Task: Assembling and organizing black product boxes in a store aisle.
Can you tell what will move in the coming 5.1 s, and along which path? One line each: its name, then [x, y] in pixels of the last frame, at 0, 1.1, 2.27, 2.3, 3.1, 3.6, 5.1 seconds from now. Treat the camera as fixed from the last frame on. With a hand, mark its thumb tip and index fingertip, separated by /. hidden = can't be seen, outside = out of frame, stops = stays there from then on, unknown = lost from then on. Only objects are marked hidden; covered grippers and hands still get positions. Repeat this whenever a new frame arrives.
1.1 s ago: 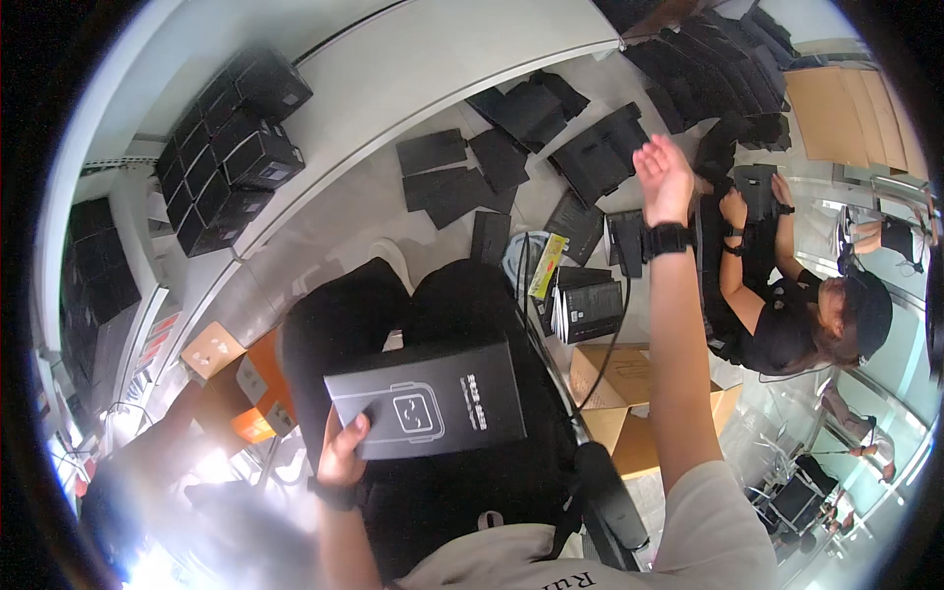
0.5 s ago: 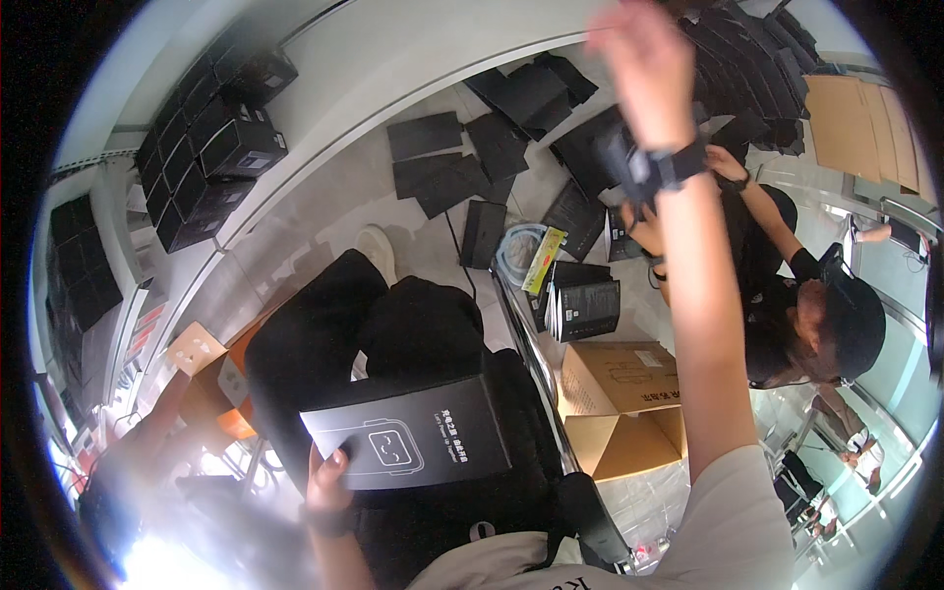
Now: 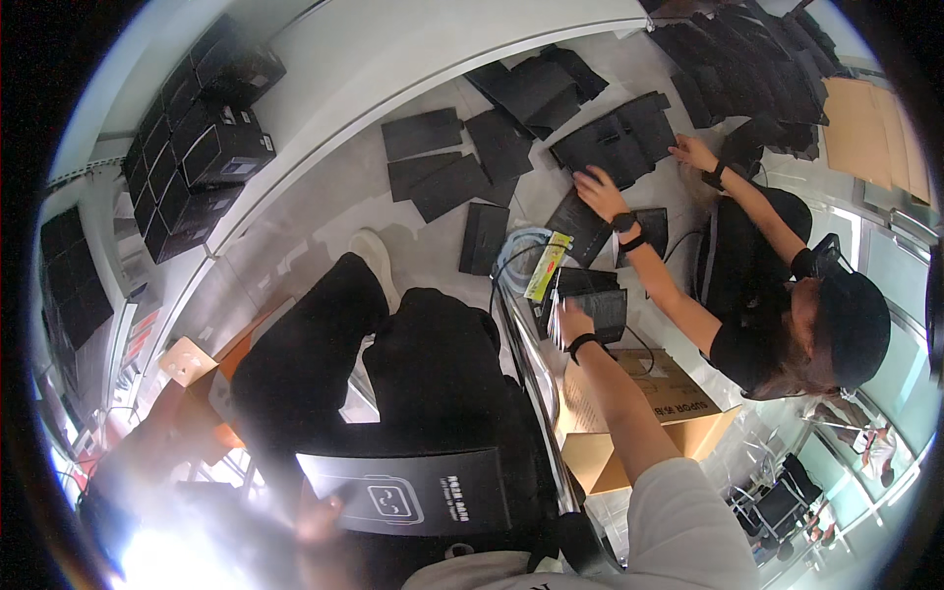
black box with white robot-face logo: [406, 487] [377, 480] outside outside [219, 580] outside [535, 488]
printed black product box sleeve: [599, 314] [567, 330] outside outside outside outside [450, 558]
left hand: [334, 488]/[331, 454] [305, 475]/[315, 471] outside outside outside/[171, 574] outside/[193, 562] [476, 533]/[418, 507]
right hand: [565, 316]/[565, 304] [590, 325]/[590, 320] outside outside outside/[467, 571] outside/[475, 559] [637, 509]/[619, 474]

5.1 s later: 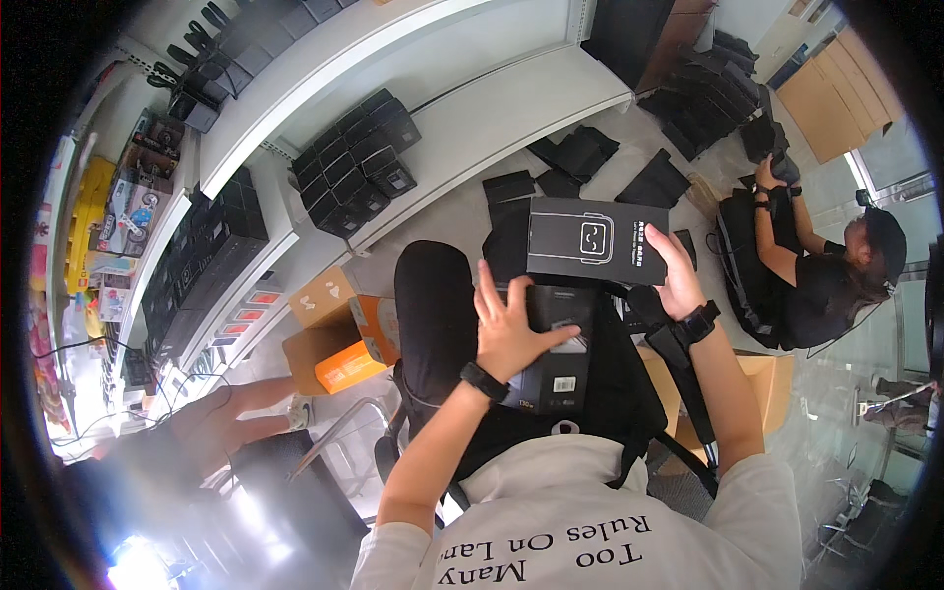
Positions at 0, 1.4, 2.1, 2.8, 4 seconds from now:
black box with white robot-face logo: [597, 242] [623, 308] [609, 304] hidden [473, 295]
printed black product box sleeve: [549, 350] [518, 327] [506, 304] [555, 306] [675, 250]
left hand: [569, 329]/[529, 276] [551, 358]/[554, 284] [421, 292]/[449, 259] [484, 316]/[468, 272] [405, 307]/[420, 291]
right hand: [654, 226]/[641, 228] [665, 279]/[660, 266] [636, 322]/[663, 248] [621, 266]/[621, 265] [757, 221]/[750, 227]

